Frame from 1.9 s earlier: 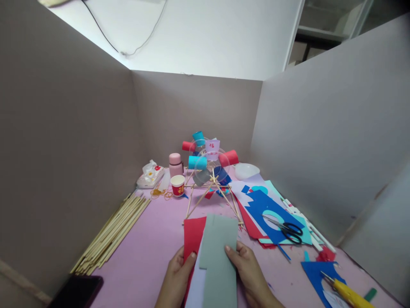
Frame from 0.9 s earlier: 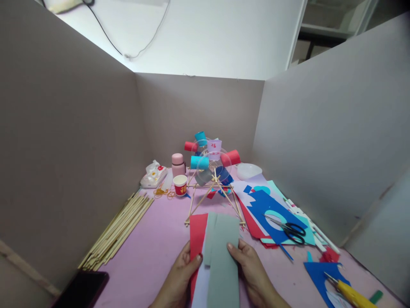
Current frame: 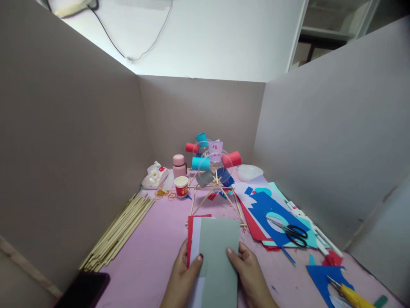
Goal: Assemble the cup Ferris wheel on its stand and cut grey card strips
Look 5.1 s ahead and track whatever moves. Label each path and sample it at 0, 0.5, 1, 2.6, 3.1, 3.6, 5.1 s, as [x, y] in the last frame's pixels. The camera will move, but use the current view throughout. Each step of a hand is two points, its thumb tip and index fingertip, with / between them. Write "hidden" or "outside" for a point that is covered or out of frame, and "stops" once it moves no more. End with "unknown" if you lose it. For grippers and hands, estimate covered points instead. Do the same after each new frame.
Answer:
stack of coloured card strips: [202, 261] [204, 259] [211, 262] [141, 246] [147, 245] [142, 247] [142, 247]
grey card strip: [222, 263] [223, 261] [218, 263] [143, 228] [150, 234] [176, 229] [194, 247]
left hand: [202, 252]/[198, 236] [202, 250]/[199, 235] [210, 258]/[203, 240] [153, 233]/[149, 232] [151, 227]/[150, 239] [165, 228]/[170, 230] [206, 257]/[206, 256]
right hand: [227, 247]/[224, 241] [227, 248]/[223, 243] [223, 254]/[221, 248] [220, 255]/[222, 267] [219, 251]/[222, 262] [223, 251]/[220, 261] [297, 230]/[288, 217]

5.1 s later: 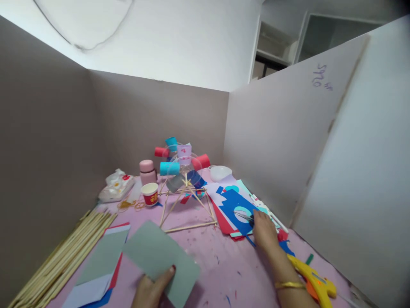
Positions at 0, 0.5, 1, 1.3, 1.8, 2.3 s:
grey card strip: [162, 260] [166, 272] [163, 271] [163, 270] [162, 267] [162, 265]
black-handled scissors: [250, 219] [249, 218] [251, 222] [254, 213] [248, 220] [235, 242]
blue card sheet with a round hole: [240, 212] [240, 212] [241, 214] [248, 194] [242, 203] [245, 214]
right hand: [256, 221]/[250, 210] [259, 225]/[252, 215] [255, 227]/[253, 228] [252, 213]/[252, 211] [246, 217]/[243, 218] [231, 235]/[227, 238]

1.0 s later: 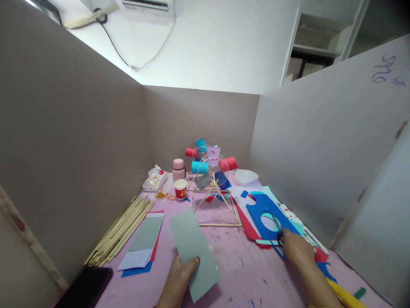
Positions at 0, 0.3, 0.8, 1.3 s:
black-handled scissors: [280, 231] [284, 221] [277, 227] [264, 244]
blue card sheet with a round hole: [269, 219] [279, 200] [271, 208] [275, 218]
right hand: [285, 237]/[283, 237] [282, 221]/[282, 219] [275, 223]/[272, 223] [260, 236]/[255, 238]

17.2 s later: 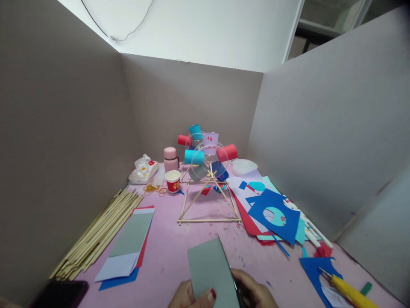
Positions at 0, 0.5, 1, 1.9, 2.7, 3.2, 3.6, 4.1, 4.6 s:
grey card strip: hidden hidden [208, 284] [198, 276] [194, 273] [197, 278] [197, 277] [188, 277] [206, 279]
black-handled scissors: hidden hidden [240, 268] [242, 266] [229, 280] [222, 293] [223, 292] [235, 271] [236, 276]

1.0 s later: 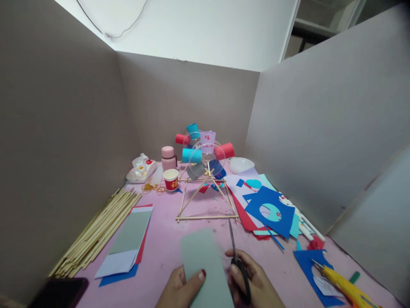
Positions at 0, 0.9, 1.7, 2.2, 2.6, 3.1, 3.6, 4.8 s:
grey card strip: [206, 276] [196, 270] [192, 267] [194, 271] [195, 271] [186, 270] [204, 272] [194, 264]
black-handled scissors: [236, 261] [238, 260] [225, 273] [219, 284] [220, 283] [232, 264] [232, 268] [228, 270]
left hand: [206, 267]/[216, 267] [203, 260]/[209, 260] [198, 256]/[199, 256] [199, 261]/[198, 268] [198, 257]/[200, 264] [178, 272]/[190, 267] [175, 251]/[170, 230] [198, 256]/[200, 254]
right hand: [229, 265]/[224, 257] [228, 268]/[230, 256] [216, 293]/[216, 275] outside/[205, 295] outside/[205, 295] [227, 276]/[221, 269] [218, 299]/[222, 273] [223, 280]/[216, 264]

